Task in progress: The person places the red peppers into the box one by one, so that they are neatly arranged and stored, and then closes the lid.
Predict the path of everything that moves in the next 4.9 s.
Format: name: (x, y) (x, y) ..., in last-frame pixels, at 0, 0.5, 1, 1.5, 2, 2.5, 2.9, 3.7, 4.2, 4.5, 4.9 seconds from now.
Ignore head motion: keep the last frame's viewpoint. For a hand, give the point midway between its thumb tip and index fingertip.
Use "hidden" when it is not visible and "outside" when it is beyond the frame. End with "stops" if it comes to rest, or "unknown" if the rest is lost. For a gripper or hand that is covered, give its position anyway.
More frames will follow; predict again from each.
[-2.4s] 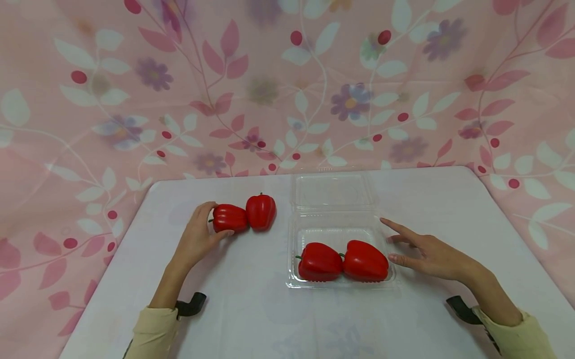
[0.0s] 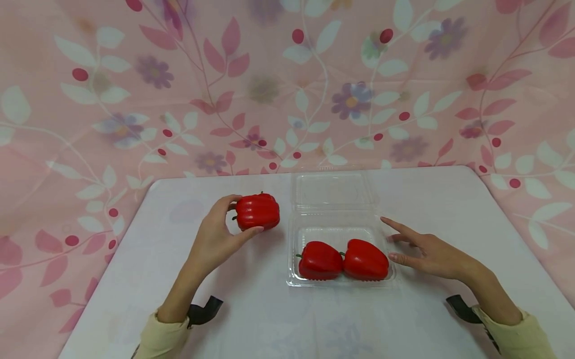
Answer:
red bell pepper: (257, 212) (281, 215) (303, 217) (323, 220) (337, 221) (345, 222) (349, 221) (356, 227) (362, 228) stops
left hand: (249, 215) (272, 216) (296, 218) (314, 221) (330, 222) (340, 224) (344, 223) (348, 232) (351, 237) (348, 237) (335, 231)

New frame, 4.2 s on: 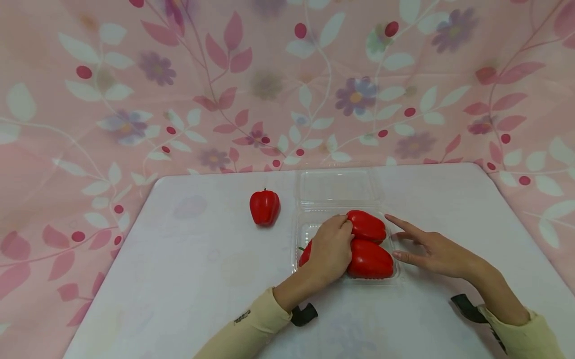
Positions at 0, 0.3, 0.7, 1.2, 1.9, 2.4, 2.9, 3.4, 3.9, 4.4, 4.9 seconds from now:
left hand: (354, 235) (351, 235) (338, 229) (316, 222) (293, 214) (279, 209) (266, 204) (258, 199) (255, 200) stops

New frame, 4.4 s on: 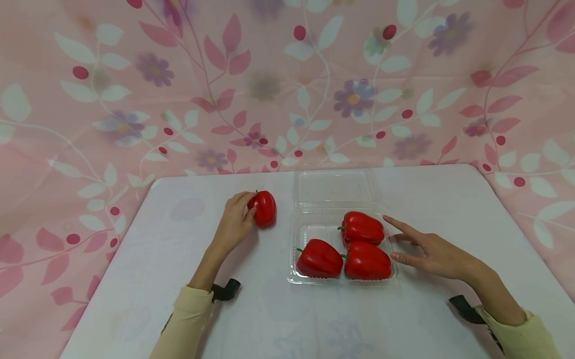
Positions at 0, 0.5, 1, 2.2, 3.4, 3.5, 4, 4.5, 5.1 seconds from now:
red bell pepper: (263, 208) (262, 209) (260, 210) (260, 210) (261, 209) (262, 208) (267, 205) (278, 207) (294, 212)
left hand: (253, 203) (252, 205) (252, 206) (251, 211) (255, 208) (256, 208) (259, 205) (270, 206) (286, 211)

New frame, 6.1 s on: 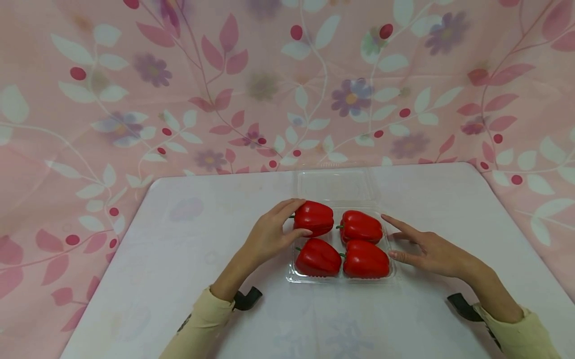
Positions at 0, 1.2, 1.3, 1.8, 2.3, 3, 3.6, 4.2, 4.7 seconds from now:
left hand: (306, 218) (310, 221) (309, 221) (310, 222) (314, 224) (313, 222) (316, 226) (313, 227) (301, 216)

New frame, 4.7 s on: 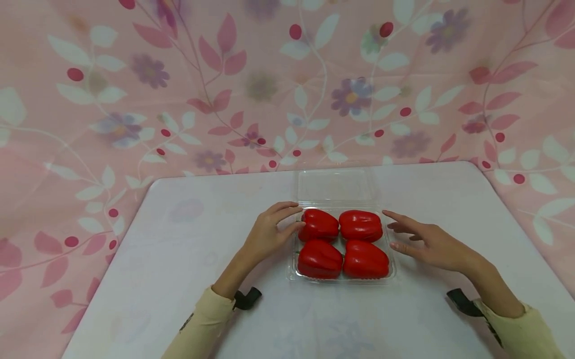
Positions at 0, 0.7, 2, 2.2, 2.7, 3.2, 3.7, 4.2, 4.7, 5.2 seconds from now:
clear plastic box's hinged lid: (335, 185) (335, 185) (335, 177) (336, 172) (336, 166) (338, 165) (341, 168) (346, 190) (344, 226) (344, 235)
left hand: (301, 217) (287, 199) (289, 193) (289, 193) (289, 190) (290, 188) (289, 194) (286, 205) (285, 218) (288, 225)
right hand: (387, 231) (385, 194) (379, 184) (380, 184) (381, 183) (382, 187) (386, 194) (389, 207) (393, 219) (397, 226)

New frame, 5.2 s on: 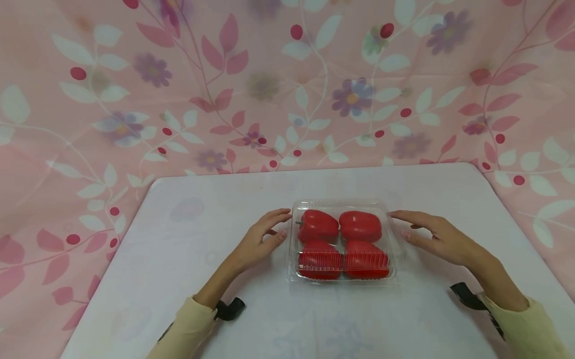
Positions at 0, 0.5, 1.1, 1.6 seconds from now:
left hand: (288, 225) (291, 247) (288, 255) (291, 261)
right hand: (397, 227) (393, 244) (393, 252) (392, 252)

